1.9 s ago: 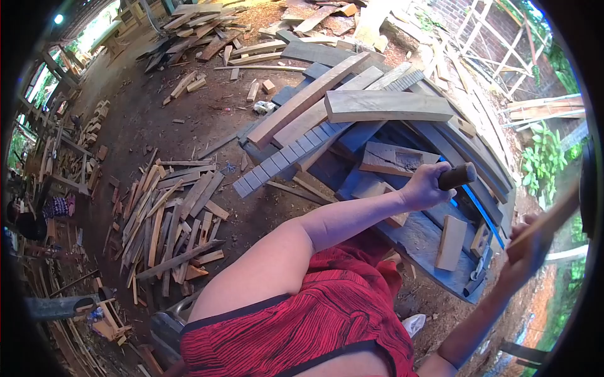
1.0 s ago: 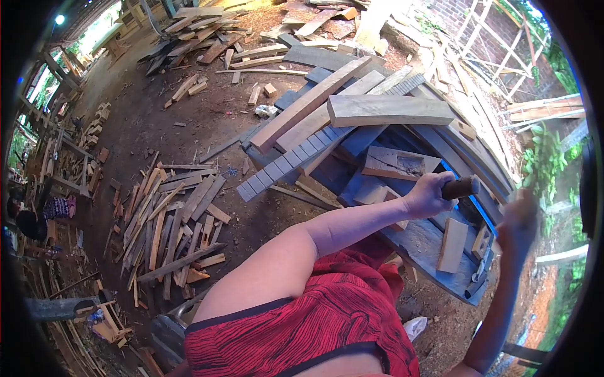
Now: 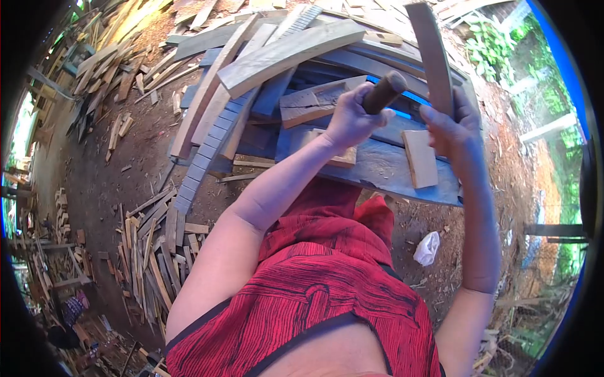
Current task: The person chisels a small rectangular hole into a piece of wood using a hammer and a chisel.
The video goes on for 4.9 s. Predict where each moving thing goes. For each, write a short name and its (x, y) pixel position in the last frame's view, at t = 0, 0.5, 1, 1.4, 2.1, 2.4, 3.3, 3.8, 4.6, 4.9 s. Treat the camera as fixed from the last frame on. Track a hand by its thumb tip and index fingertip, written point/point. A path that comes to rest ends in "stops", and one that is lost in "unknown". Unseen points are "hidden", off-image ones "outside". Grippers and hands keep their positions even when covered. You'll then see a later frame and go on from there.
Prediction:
chisel with dark wooden handle: (373, 104) (350, 79) (321, 78) (349, 109) (335, 102) (341, 100) (344, 95) (346, 95) (356, 105) (356, 104)
wooden bar mallet: (434, 64) (366, 128) (368, 130) (365, 135) (366, 132) (384, 116) (444, 31) (405, 30) (401, 68) (390, 78)
left hand: (393, 115)/(385, 102) (373, 84)/(362, 77) (345, 74)/(334, 77) (374, 107)/(363, 108) (363, 100)/(351, 101) (367, 102)/(354, 98) (371, 99)/(355, 97) (370, 102)/(359, 90) (378, 110)/(366, 102) (379, 110)/(367, 101)
right hand: (415, 119)/(422, 103) (348, 155)/(360, 148) (349, 155)/(360, 147) (348, 158)/(358, 149) (349, 158)/(358, 150) (371, 143)/(380, 136) (419, 67)/(422, 42) (411, 88)/(418, 56) (422, 119)/(423, 80) (411, 128)/(413, 97)

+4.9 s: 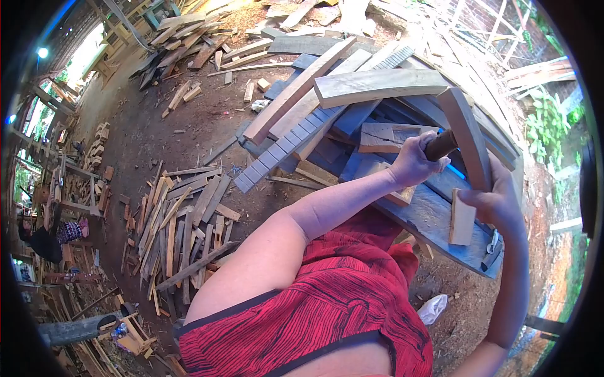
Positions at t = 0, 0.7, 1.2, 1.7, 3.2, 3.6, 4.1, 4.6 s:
chisel with dark wooden handle: (432, 152) (435, 162) (431, 161) (430, 157) (406, 135) (419, 149) (427, 155) (432, 166)
wooden bar mallet: (468, 139) (474, 136) (506, 151) (422, 193) (425, 177) (426, 179) (424, 185) (422, 196)
left hand: (449, 163)/(441, 152) (448, 171)/(443, 159) (446, 171)/(439, 160) (446, 168)/(438, 154) (428, 140)/(418, 139) (440, 157)/(431, 158) (446, 171)/(441, 157) (448, 178)/(442, 167)
right hand: (473, 185)/(480, 160) (481, 183)/(486, 155) (484, 196)/(491, 178) (409, 196)/(417, 194) stops

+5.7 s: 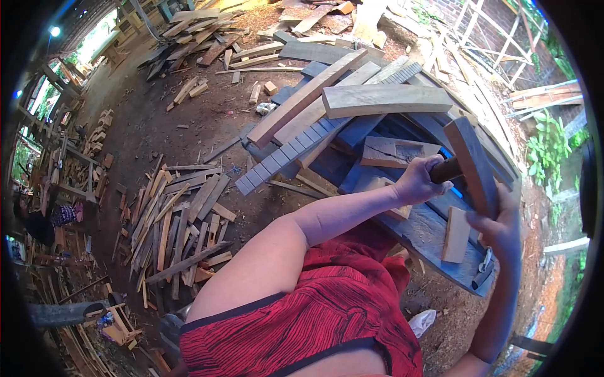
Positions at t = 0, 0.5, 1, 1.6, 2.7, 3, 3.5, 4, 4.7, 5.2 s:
chisel with dark wooden handle: (437, 173) (437, 178) (436, 182) (438, 186) (435, 193) (438, 190) (434, 188) (436, 196) (440, 201) (433, 201)
wooden bar mallet: (474, 170) (532, 135) (560, 164) (480, 190) (423, 200) (423, 207) (422, 205) (460, 190) (479, 207) (445, 225)
left hand: (451, 189)/(446, 175) (450, 188)/(444, 178) (448, 193)/(442, 182) (449, 198)/(445, 188) (447, 206)/(442, 196) (453, 204)/(448, 191) (448, 203)/(443, 189) (443, 212)/(443, 198) (446, 215)/(449, 201) (440, 218)/(442, 201)
right hand: (473, 213)/(480, 186) (513, 187)/(520, 168) (529, 200)/(536, 182) (456, 233)/(469, 213) (407, 211)/(412, 208) (408, 211)/(413, 209) (408, 213)/(414, 209) (441, 218)/(448, 211) (458, 250)/(476, 228) (437, 237)/(448, 236)

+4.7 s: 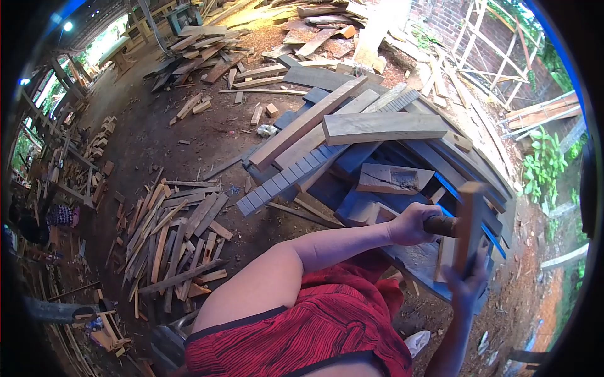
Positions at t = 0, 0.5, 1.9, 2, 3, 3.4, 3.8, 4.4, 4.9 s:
chisel with dark wooden handle: (430, 224) (424, 224) (430, 249) (429, 248) (431, 252) (434, 251) (430, 253) (426, 252) (421, 253)
wooden bar mallet: (468, 229) (437, 247) (433, 239) stops
small wooden block with rectangular hole: (382, 219) (382, 219) (393, 222) (394, 222) (395, 225) (397, 226) (397, 226) (395, 226) (388, 226)
left hand: (436, 237)/(439, 224) (431, 241)/(433, 225) (379, 239)/(386, 219) (381, 239)/(388, 219) (382, 244)/(389, 222) (383, 248)/(389, 222) (383, 253)/(388, 223) (380, 253)/(385, 223) (377, 252)/(389, 214)
right hand: (448, 270)/(465, 248) (429, 259)/(441, 258) (444, 265)/(455, 259) (442, 266)/(454, 258) (443, 271)/(454, 260) (455, 267)/(464, 260) (455, 265)/(461, 265) (444, 271)/(453, 264) (434, 278)/(440, 264)

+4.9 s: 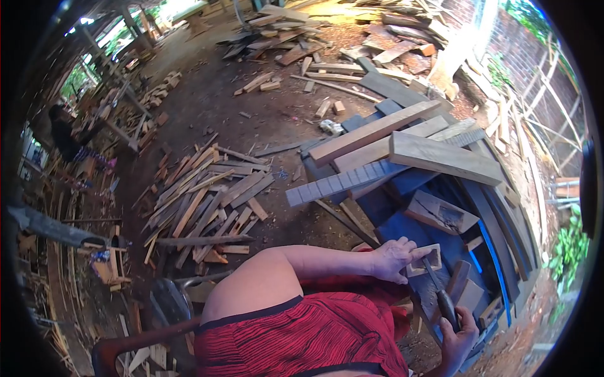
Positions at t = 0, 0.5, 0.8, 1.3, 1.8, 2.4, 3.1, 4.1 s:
chisel with dark wooden handle: (442, 296) (439, 297) (439, 297) (438, 301) (448, 293) (453, 290) (459, 298) (461, 292)
left hand: (402, 281)/(426, 248) (403, 280)/(423, 242) (403, 279)/(423, 243) (409, 280)/(429, 247) (404, 279)/(423, 242) (406, 283)/(422, 245) (412, 284)/(426, 250) (426, 287)/(445, 251)
right hand: (444, 325)/(455, 313) (440, 325)/(453, 309) (439, 325)/(452, 308) (436, 328)/(449, 315) (452, 315)/(463, 301) (469, 311)/(480, 302) (472, 314)/(476, 315) (478, 304)/(480, 307)

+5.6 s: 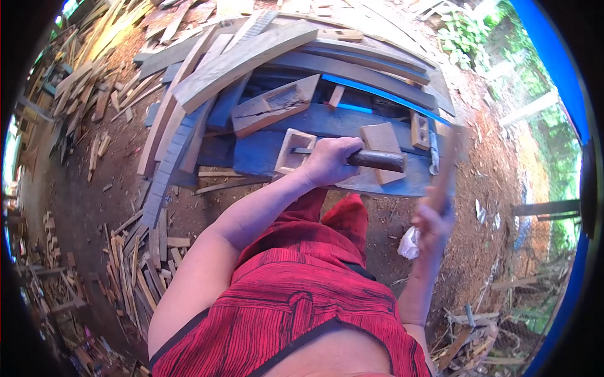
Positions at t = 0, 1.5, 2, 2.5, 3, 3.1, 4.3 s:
wooden bar mallet: (446, 172) (385, 147) (373, 165) (373, 165) (373, 165) (373, 165) (500, 209)
right hand: (422, 204)/(431, 189) (384, 175)/(396, 169) unknown

